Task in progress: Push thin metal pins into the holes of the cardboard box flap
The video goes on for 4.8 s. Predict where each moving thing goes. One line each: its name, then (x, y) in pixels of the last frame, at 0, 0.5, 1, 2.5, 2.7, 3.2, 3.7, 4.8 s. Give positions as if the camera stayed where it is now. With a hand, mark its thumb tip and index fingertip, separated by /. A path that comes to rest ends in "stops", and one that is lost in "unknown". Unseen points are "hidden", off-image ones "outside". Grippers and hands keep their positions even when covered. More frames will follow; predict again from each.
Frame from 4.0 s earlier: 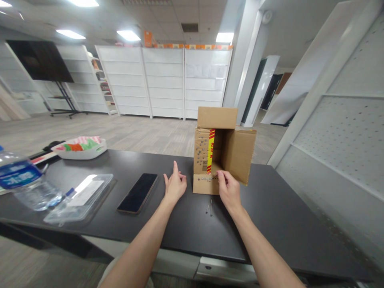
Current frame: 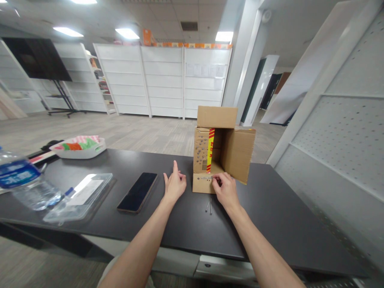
right hand: (215, 179)/(212, 180) (215, 179)/(213, 180) (215, 179)/(213, 180) (215, 181)/(212, 181) (214, 181)/(212, 182) (214, 182)/(212, 183) (213, 183)/(210, 184) (206, 212)/(206, 204)

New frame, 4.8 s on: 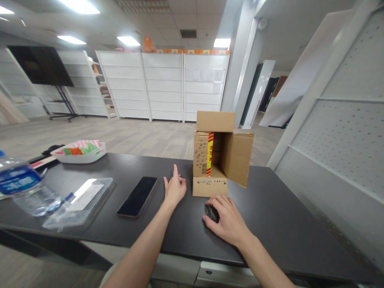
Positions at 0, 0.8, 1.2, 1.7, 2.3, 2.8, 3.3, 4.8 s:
thin metal pin: (208, 210) (208, 210) (208, 210) (211, 201) (215, 191) (218, 181) (216, 179) (213, 182)
right hand: (207, 216)/(206, 208) (207, 213)/(207, 207) (208, 211)/(207, 207) (209, 204)/(207, 205) (217, 190)/(213, 192) (221, 178)/(216, 179) (220, 179)/(215, 179) (217, 183)/(213, 183)

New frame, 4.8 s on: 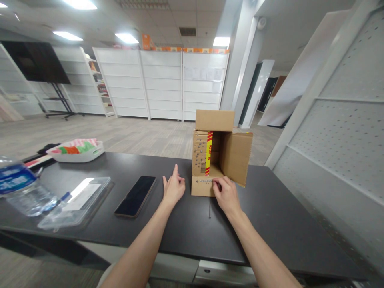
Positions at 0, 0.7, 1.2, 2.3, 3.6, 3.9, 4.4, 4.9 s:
thin metal pin: (209, 210) (209, 210) (209, 210) (209, 210) hidden hidden hidden (217, 194)
right hand: (215, 182)/(212, 182) (214, 190)/(210, 187) (211, 212)/(208, 206) (215, 216)/(206, 208) (213, 209)/(204, 204) (213, 208)/(204, 203) (213, 208)/(206, 204) (219, 197)/(213, 196)

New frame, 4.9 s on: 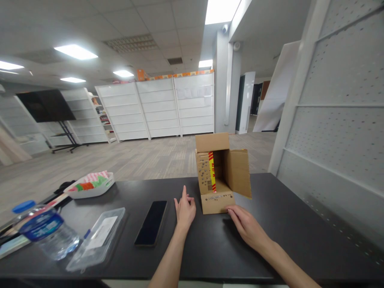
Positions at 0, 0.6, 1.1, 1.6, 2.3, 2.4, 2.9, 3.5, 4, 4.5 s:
thin metal pin: (227, 210) (228, 193) (227, 195) (226, 194) (223, 195) (223, 195) (222, 195) (222, 196) (221, 196) hidden
right hand: (230, 213)/(224, 213) (231, 194)/(226, 193) (231, 195)/(226, 194) (230, 196)/(225, 195) (226, 197)/(223, 196) (226, 197)/(223, 196) (225, 197)/(223, 197) (225, 198)/(222, 198) (225, 200)/(221, 199) (214, 206)/(208, 201)

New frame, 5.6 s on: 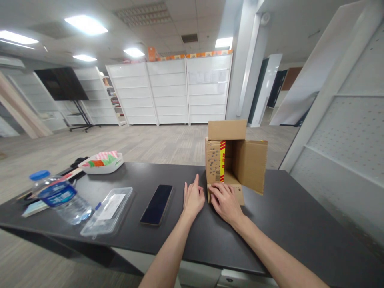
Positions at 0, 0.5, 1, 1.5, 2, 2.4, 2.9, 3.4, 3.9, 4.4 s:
right hand: (214, 195)/(208, 188) (213, 194)/(208, 189) (213, 195)/(207, 192) (214, 194)/(209, 191) (212, 196)/(207, 194) (215, 194)/(210, 191) (218, 192)/(214, 190) (218, 189)/(216, 190) (217, 189)/(216, 190) (216, 189)/(214, 188)

